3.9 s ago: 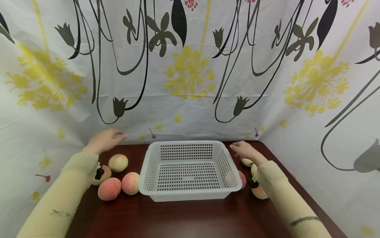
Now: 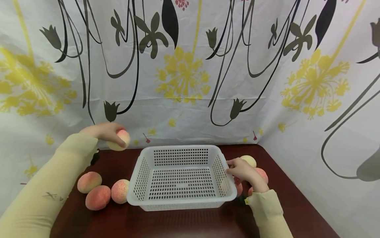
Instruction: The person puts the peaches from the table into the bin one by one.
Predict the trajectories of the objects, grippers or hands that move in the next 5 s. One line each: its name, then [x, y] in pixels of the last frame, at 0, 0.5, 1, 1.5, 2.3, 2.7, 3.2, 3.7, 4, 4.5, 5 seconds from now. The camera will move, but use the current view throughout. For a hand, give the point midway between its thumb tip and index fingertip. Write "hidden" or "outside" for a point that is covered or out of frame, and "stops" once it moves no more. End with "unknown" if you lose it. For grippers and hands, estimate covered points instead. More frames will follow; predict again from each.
yellow and pink peach: [119, 139] [144, 138] [166, 142] [186, 149] [206, 160] [208, 163] [208, 164] [208, 166] stops
left hand: [130, 140] [154, 135] [173, 144] [194, 147] [213, 160] [214, 163] [213, 164] stops

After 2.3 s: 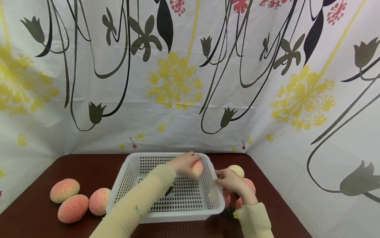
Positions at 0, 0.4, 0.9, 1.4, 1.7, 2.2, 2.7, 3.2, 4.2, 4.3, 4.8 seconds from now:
yellow and pink peach: [195, 168] [197, 171] [197, 172] [197, 174] [196, 174] [196, 175] [195, 175] stops
left hand: [202, 168] [204, 171] [203, 172] [202, 174] [202, 175] [201, 175] [202, 174] [202, 176] [181, 153] [168, 147] [91, 156]

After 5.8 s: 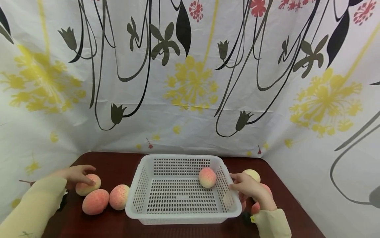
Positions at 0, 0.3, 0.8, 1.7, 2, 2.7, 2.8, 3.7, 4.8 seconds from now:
yellow and pink peach: [88, 184] [88, 185] [89, 185] [86, 162] [93, 154] [124, 144] [130, 143] [176, 155] [190, 170]
left hand: [98, 176] [98, 181] [98, 185] [95, 157] [103, 149] [134, 144] [140, 143] [184, 154] [198, 170]

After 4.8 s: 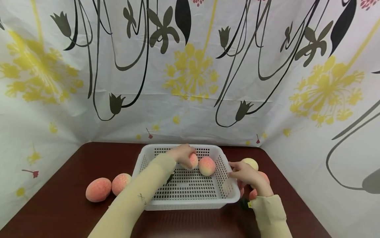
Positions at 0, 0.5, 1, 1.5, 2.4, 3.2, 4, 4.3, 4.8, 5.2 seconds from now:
left hand: [197, 161] [197, 162] [198, 163] [198, 165] [199, 166] [159, 146] [110, 185] [110, 192] stops

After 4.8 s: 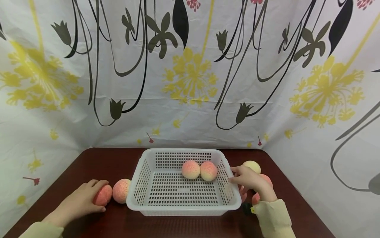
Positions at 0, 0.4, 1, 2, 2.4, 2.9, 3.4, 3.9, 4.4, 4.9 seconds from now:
reddish pink peach: [101, 196] [100, 195] [90, 185] [101, 163] [114, 155] [125, 150] [134, 148] [150, 149] [158, 149] [166, 152]
left hand: [110, 197] [109, 196] [102, 182] [112, 162] [124, 150] [134, 145] [143, 147] [157, 149] [167, 146] [174, 149]

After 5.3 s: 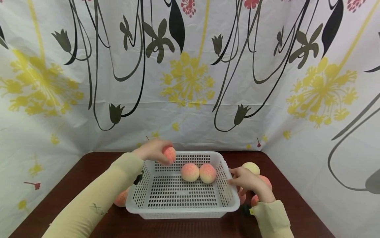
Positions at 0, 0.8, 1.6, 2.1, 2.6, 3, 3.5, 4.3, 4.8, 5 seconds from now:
reddish pink peach: [167, 155] [171, 160] [166, 173] [173, 173] stops
left hand: [175, 154] [178, 160] [176, 172] [180, 175] [179, 173] [170, 159] [132, 181] [128, 196] [130, 195] [129, 192]

